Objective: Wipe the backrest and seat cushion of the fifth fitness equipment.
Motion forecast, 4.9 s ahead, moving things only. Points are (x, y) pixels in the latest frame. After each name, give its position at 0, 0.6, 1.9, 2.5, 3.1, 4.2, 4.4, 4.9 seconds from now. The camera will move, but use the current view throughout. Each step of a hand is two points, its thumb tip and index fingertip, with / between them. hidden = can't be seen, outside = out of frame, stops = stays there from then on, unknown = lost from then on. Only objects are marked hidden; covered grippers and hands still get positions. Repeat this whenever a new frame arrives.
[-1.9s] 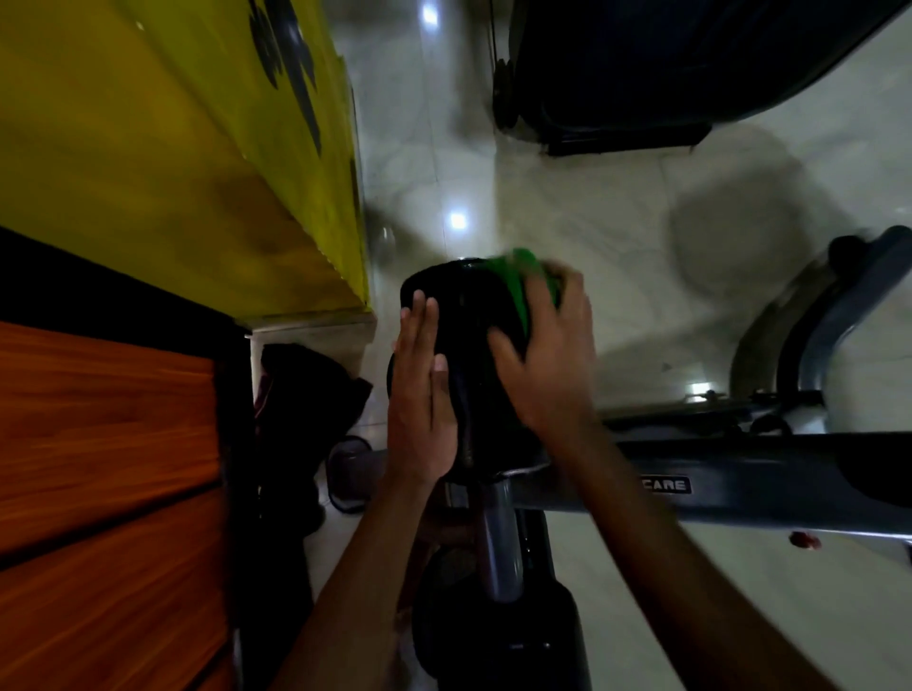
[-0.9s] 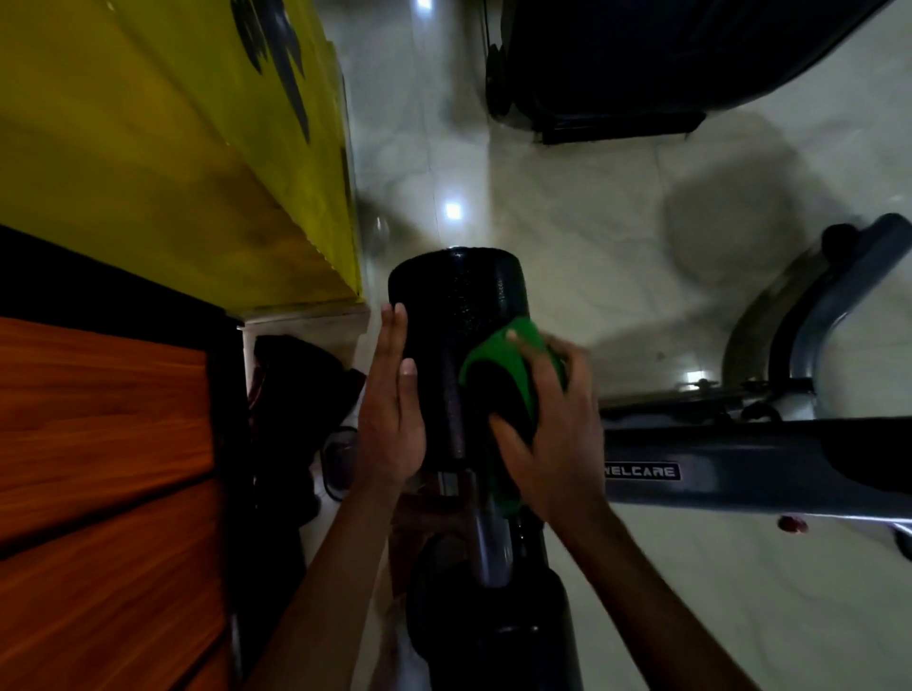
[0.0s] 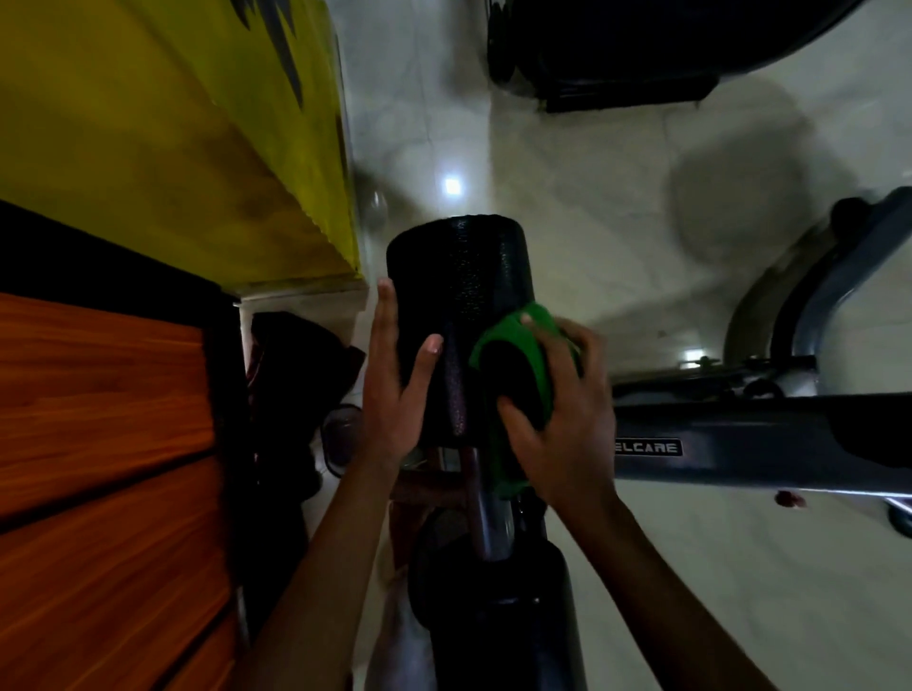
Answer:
green and black cleaning cloth: (513, 382) (504, 321) (468, 228) (544, 402) (495, 265) (504, 286) (585, 249) hidden
black cylindrical roller pad: (460, 331) (457, 329) (464, 330) (460, 333) (460, 333) (470, 338) (477, 351) (477, 351)
left hand: (430, 332)/(390, 282) (446, 306)/(436, 251) (410, 319)/(397, 271) (484, 305)/(466, 249) (407, 322)/(394, 273) (430, 313)/(408, 255) (465, 267)/(434, 198) unknown
right hand: (503, 401)/(532, 319) (494, 300)/(522, 255) (451, 212)/(483, 166) (536, 404)/(552, 333) (462, 282)/(489, 224) (491, 249)/(517, 203) (558, 168)/(619, 135) unknown

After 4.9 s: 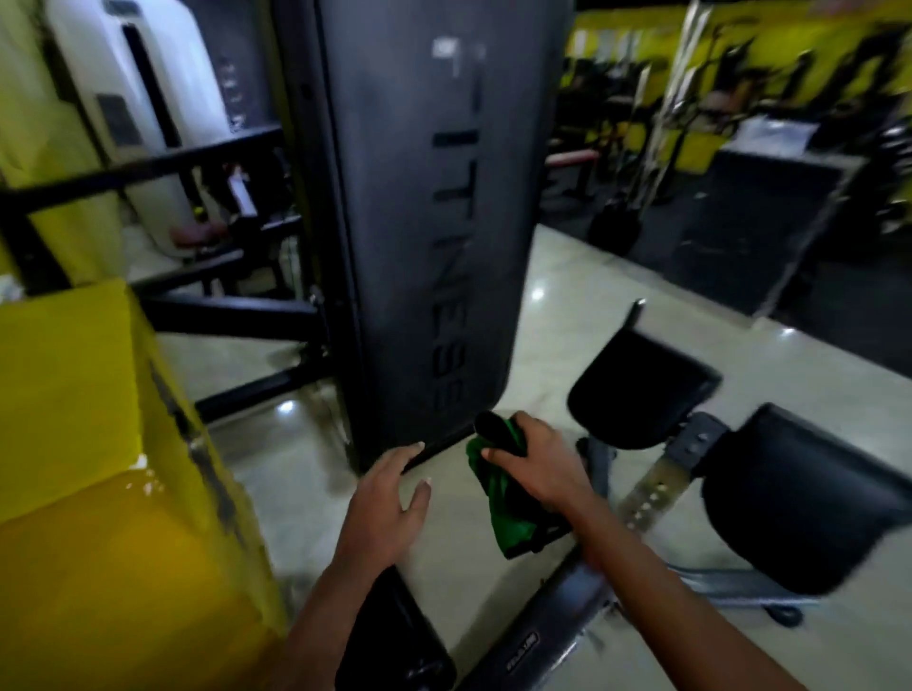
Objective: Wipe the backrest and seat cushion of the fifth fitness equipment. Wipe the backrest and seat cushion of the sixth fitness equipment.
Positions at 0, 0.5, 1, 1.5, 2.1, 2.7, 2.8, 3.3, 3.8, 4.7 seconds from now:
green and black cleaning cloth: (513, 484) outside outside hidden hidden hidden hidden hidden hidden hidden
left hand: (425, 482)/(424, 449) (842, 491)/(839, 457) outside outside outside unknown
right hand: (481, 448)/(508, 439) outside outside unknown

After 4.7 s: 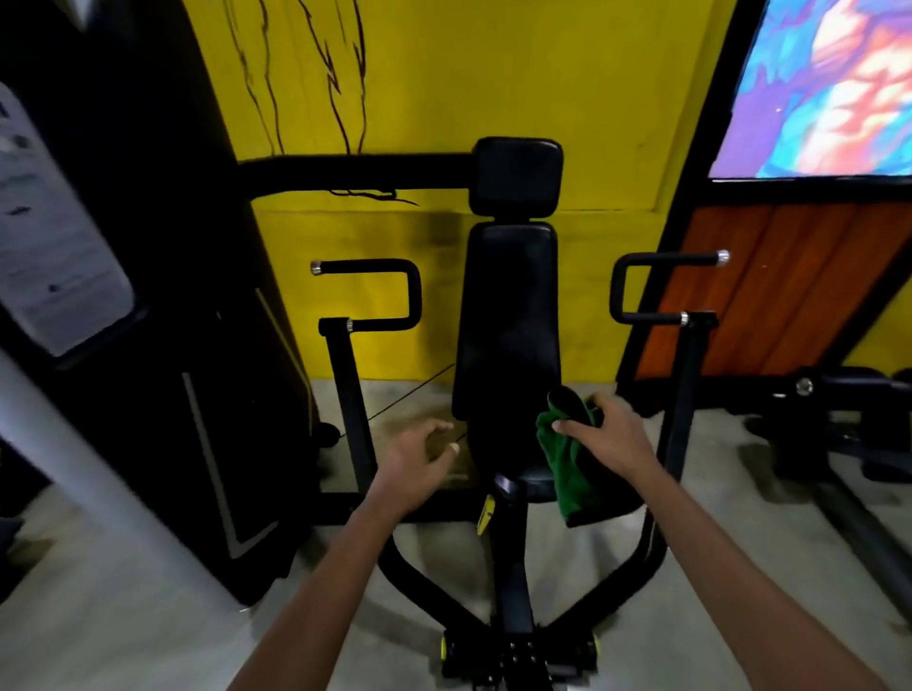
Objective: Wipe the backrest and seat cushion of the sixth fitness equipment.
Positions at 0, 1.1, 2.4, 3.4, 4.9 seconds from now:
green and black cleaning cloth: (581, 459) (559, 414) (547, 435) (548, 428) (522, 417)
left hand: (453, 443)/(452, 424) (498, 396)/(501, 388) (505, 427)/(500, 421) (506, 428)/(501, 421) (494, 418)/(491, 410)
right hand: (553, 423)/(573, 417) (552, 396)/(568, 397) (534, 427)/(547, 426) (539, 425)/(552, 416) (510, 414)/(519, 404)

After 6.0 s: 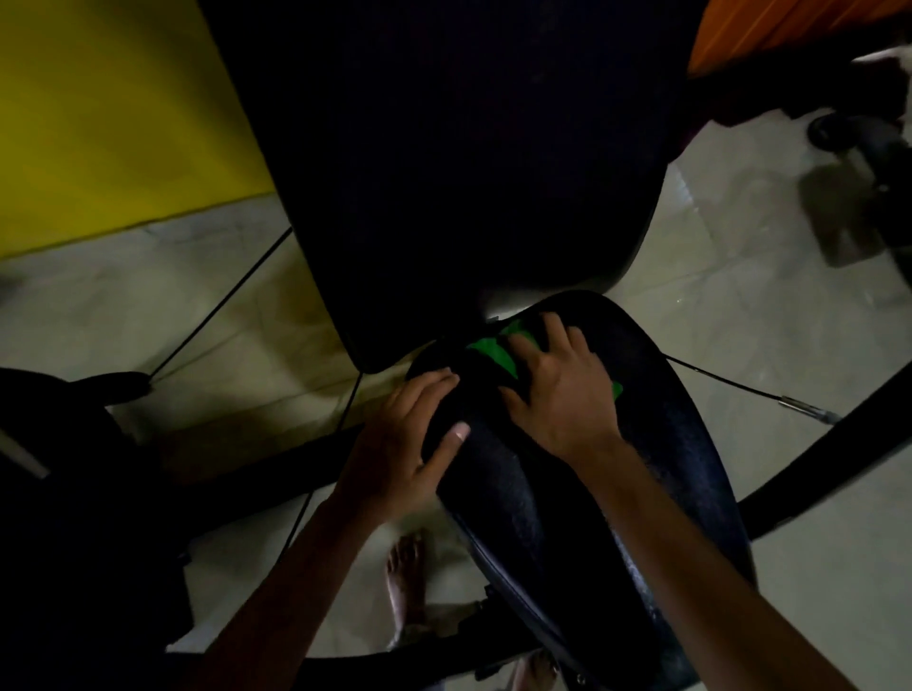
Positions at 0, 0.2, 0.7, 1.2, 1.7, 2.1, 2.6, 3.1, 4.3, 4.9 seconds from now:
green and black cleaning cloth: (530, 373) (555, 448) (564, 449) (525, 418) (451, 389) (442, 424) (455, 444) (501, 540) (734, 394) (658, 331)
left hand: (458, 407)/(454, 364) (481, 322)/(506, 296) (515, 300)/(562, 281) (494, 227)/(562, 196) (462, 227)/(526, 146) (457, 220)/(524, 129) (450, 248)/(490, 146) (487, 407)/(502, 366) (638, 372)/(602, 316) (622, 363)/(583, 321)
right hand: (503, 403)/(511, 348) (527, 483)/(529, 418) (527, 480)/(537, 415) (489, 464)/(501, 397) (420, 433)/(411, 378) (430, 479)/(414, 423) (452, 504)/(427, 446) (514, 616)/(467, 556) (722, 365)/(724, 337) (640, 306)/(630, 293)

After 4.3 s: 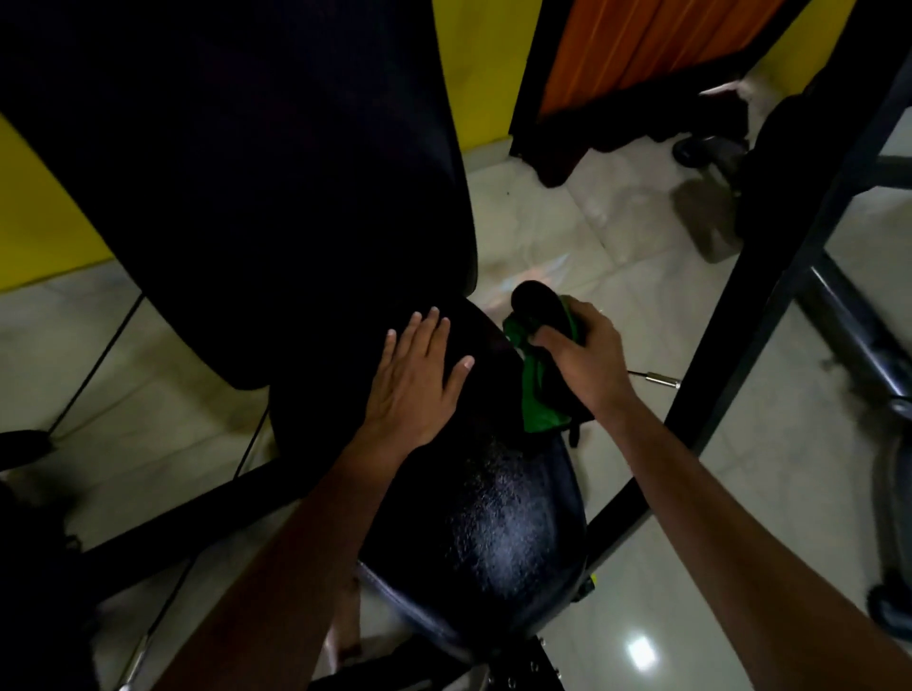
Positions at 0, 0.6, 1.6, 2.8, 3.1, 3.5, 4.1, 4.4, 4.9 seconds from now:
green and black cleaning cloth: (546, 359) (504, 319) (532, 354) (576, 440) (591, 534) (592, 541) (551, 640) (566, 611) (573, 587)
left hand: (468, 351)/(440, 308) (464, 348)/(435, 317) (464, 347)/(437, 315) (494, 399)/(477, 350) (496, 408)/(476, 356) (491, 402)/(476, 353) (511, 441)/(484, 366) (494, 439)/(477, 374) (419, 468)/(404, 406)
right hand: (528, 334)/(535, 313) (484, 298)/(478, 289) (511, 332)/(506, 315) (565, 414)/(569, 391) (580, 496)/(590, 471) (588, 504)/(600, 479) (550, 633)/(588, 593) (577, 600)/(613, 576) (550, 562)/(581, 485)

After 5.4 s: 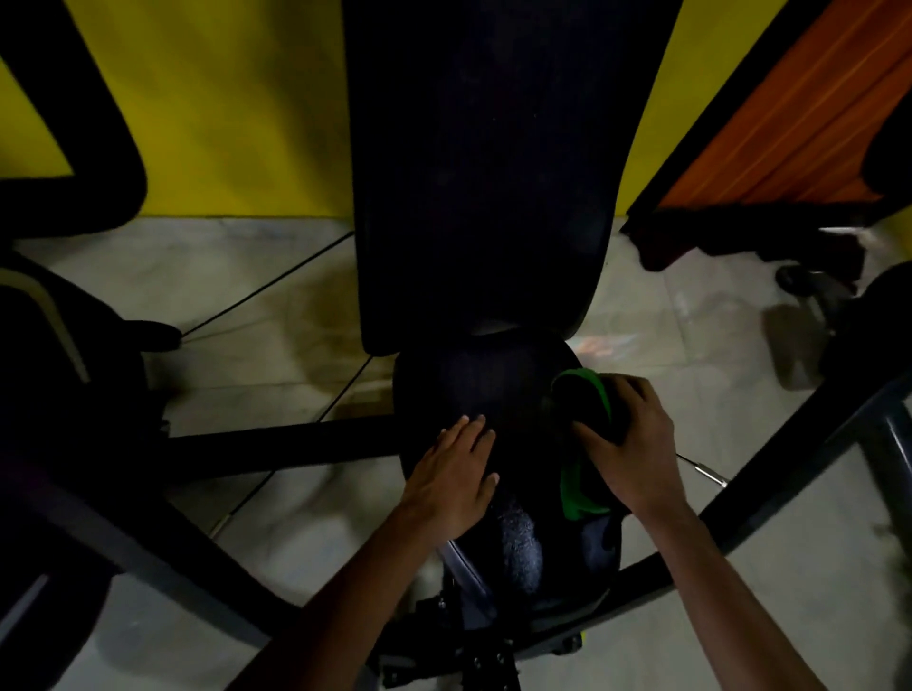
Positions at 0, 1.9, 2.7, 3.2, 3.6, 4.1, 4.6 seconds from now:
green and black cleaning cloth: (589, 442) (415, 463) (436, 503) (439, 514) (467, 552) (476, 569) (484, 512)
left hand: (497, 464)/(492, 414) (399, 370)/(431, 341) (411, 393)/(429, 346) (418, 412)/(428, 348) (432, 439)/(444, 379) (441, 448)/(450, 387) (452, 370)/(461, 316)
right hand: (570, 423)/(587, 380) (378, 467)/(368, 449) (434, 573)/(414, 538) (423, 553)/(408, 542) (450, 599)/(443, 588) (440, 609)/(437, 596) (486, 586)/(461, 538)

